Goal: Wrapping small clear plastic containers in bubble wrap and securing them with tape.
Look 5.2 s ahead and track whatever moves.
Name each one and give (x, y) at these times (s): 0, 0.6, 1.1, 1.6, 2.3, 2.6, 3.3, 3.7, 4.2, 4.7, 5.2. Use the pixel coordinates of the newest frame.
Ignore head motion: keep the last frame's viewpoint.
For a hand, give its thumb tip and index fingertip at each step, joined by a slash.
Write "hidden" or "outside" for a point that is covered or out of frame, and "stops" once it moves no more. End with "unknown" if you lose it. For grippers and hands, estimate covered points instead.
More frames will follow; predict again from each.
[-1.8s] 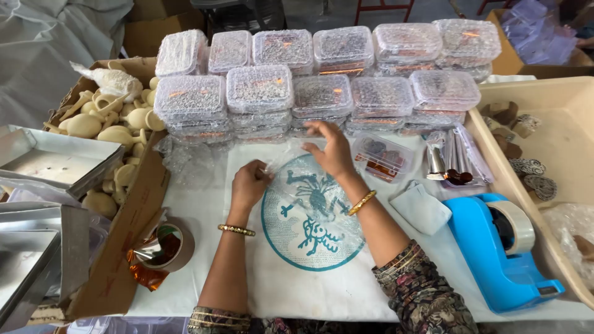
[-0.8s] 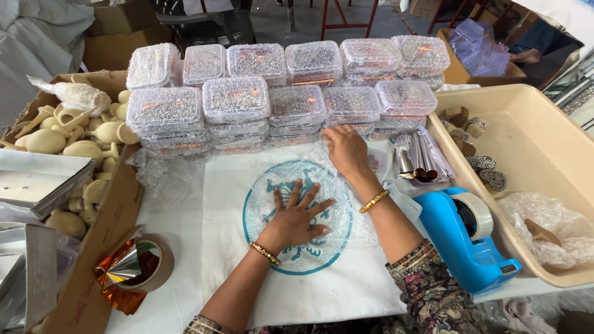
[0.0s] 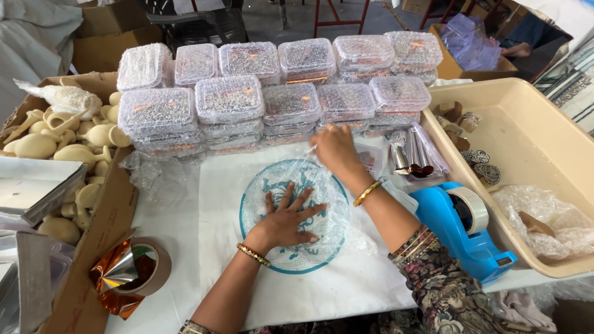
clear bubble wrap sheet: (316, 202) (300, 213) (296, 218) (295, 214) (296, 211) (296, 207) (293, 206) (291, 207) (288, 208) (295, 209) (297, 204)
left hand: (317, 244)/(324, 207) (312, 244)/(306, 202) (302, 187)/(313, 174) (291, 178)/(295, 159) (287, 176)/(291, 158) (289, 167)/(286, 164) (285, 166)/(281, 164) (271, 166)/(266, 165) (266, 157)/(268, 150) (307, 191)/(310, 182) (313, 192)/(300, 161)
right hand: (315, 147)/(313, 147) (309, 214)/(300, 197) (326, 212)/(301, 206) (317, 189)/(305, 189) (302, 167)/(300, 160) (304, 162)/(308, 143) (304, 163)/(302, 150) (272, 224)/(259, 204) (288, 209)/(278, 207) (312, 176)/(307, 166) (321, 162)/(322, 160)

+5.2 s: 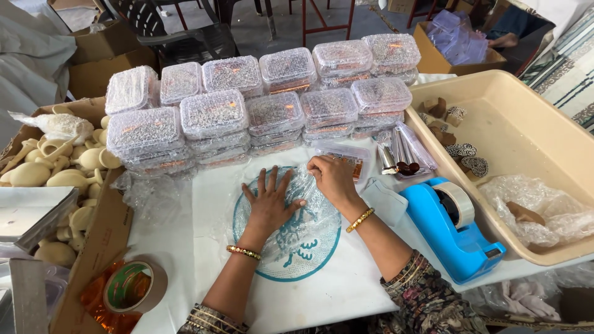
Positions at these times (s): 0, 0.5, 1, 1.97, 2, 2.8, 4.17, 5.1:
clear bubble wrap sheet: (290, 213) (284, 212) (283, 210) (277, 205) (276, 205) (270, 207) (272, 206) (271, 214)
left hand: (305, 201)/(290, 171) (294, 188)/(288, 180) (277, 175)/(275, 176) (308, 214)/(304, 178) (309, 215)/(304, 178) (290, 187)/(290, 182) (291, 195)/(296, 192) (295, 246)/(311, 210)
right hand: (310, 170)/(311, 168) (304, 172)/(299, 169) (300, 172)/(299, 165) (314, 162)/(313, 149) (315, 160)/(313, 149) (297, 189)/(291, 178) (342, 159)/(335, 156) outside

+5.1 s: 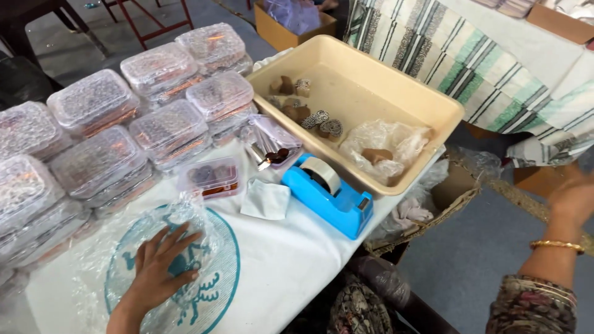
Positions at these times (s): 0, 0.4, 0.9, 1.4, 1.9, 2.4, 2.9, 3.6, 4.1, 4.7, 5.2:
clear bubble wrap sheet: (153, 260) (164, 258) (160, 264) (165, 265) (166, 267) (177, 267) (171, 269) (172, 266) (171, 263) (169, 260) (171, 267)
left hand: (197, 279)/(200, 233) (204, 274)/(205, 232) (205, 266)/(196, 229) (191, 241)/(182, 216) (201, 310)/(192, 238) (194, 318)/(178, 244) (178, 286)/(154, 245) (127, 226)/(116, 230) (102, 231)/(106, 223) (195, 282)/(174, 224) (205, 282)/(200, 229)
right hand: (587, 175)/(573, 168) (545, 224)/(549, 226) (536, 180)/(537, 174) (212, 294)/(180, 287) (236, 273)/(232, 278) (211, 273)/(173, 239) (168, 255)/(147, 238) (168, 270)/(147, 233) (166, 270)/(146, 233) (183, 191)/(165, 186) (230, 201)/(198, 169)

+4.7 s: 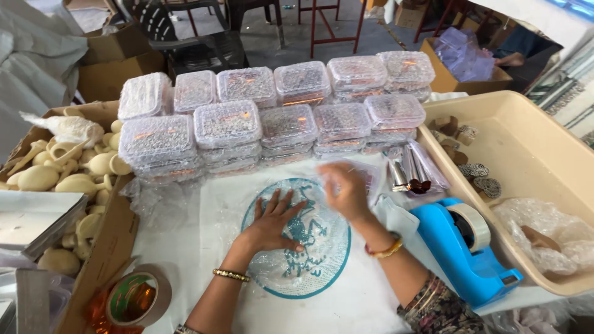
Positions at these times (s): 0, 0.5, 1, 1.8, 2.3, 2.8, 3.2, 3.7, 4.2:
small clear plastic container with red and brown contents: (366, 181) (349, 182) (359, 168) (288, 215) (286, 219) (291, 218) (288, 223) stops
left hand: (300, 256)/(302, 200) (309, 260)/(321, 215) (323, 274)/(331, 226) (320, 275)/(346, 259) (267, 201)/(264, 183) (273, 206)/(271, 199) (267, 214)/(273, 206) (278, 248)/(284, 210) (278, 231)/(287, 212)
right hand: (330, 179)/(320, 169) (350, 205)/(338, 166) (355, 190)/(355, 154) (303, 239)/(282, 209) (292, 238)/(283, 215) (296, 208)/(293, 189) (299, 206)/(298, 206) (307, 219)/(301, 217) (291, 230)/(301, 223)

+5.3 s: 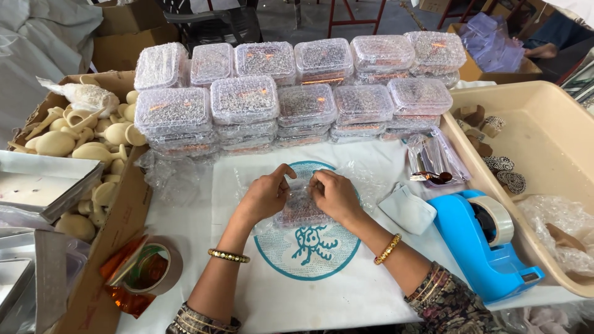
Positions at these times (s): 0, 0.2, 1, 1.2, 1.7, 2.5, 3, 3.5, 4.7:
small clear plastic container with red and brown contents: (303, 206) (302, 205) (287, 206) stops
left hand: (283, 193)/(292, 176) (289, 195)/(294, 178) (261, 199)/(263, 172) (250, 204)/(251, 179) (252, 193)/(250, 190) (282, 197)/(274, 190) (268, 189)/(261, 179) (259, 218)/(264, 182) (262, 202)/(255, 156)
right hand: (308, 190)/(315, 187) (310, 190)/(314, 184) (297, 205)/(299, 199) (293, 211)/(298, 199) (291, 209)/(291, 191) (292, 211)/(286, 182) (294, 210)/(279, 198) stops

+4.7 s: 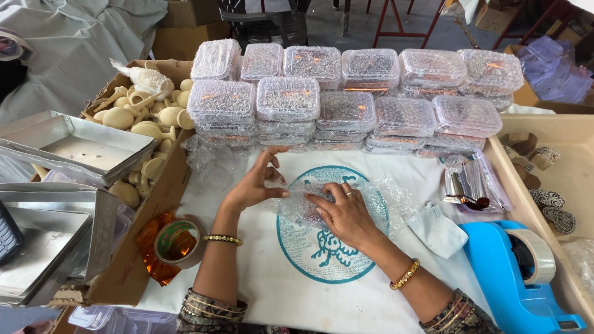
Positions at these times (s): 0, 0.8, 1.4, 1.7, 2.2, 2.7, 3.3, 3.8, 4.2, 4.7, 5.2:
small clear plastic container with red and brown contents: (311, 204) (311, 204) (311, 205) (311, 205) (325, 203) (333, 204) (328, 205) (330, 203) (331, 201) (334, 190) (337, 198)
left hand: (290, 198)/(289, 153) (270, 175)/(266, 165) (285, 195)/(279, 187) (283, 197)/(274, 185) (284, 179)/(279, 162) (310, 216)/(311, 203) (307, 217)/(318, 191) (311, 200)/(314, 185) (307, 185)/(308, 183) (316, 180)/(319, 171) (301, 172)/(317, 165)
right hand: (319, 212)/(307, 197) (318, 211)/(307, 196) (320, 213)/(307, 197) (320, 212)/(307, 196) (341, 185)/(334, 172) (346, 190)/(339, 179) (340, 242)/(330, 202) (343, 226)/(341, 202) (348, 233)/(341, 193) (353, 209)/(347, 185) (353, 190)/(348, 177)

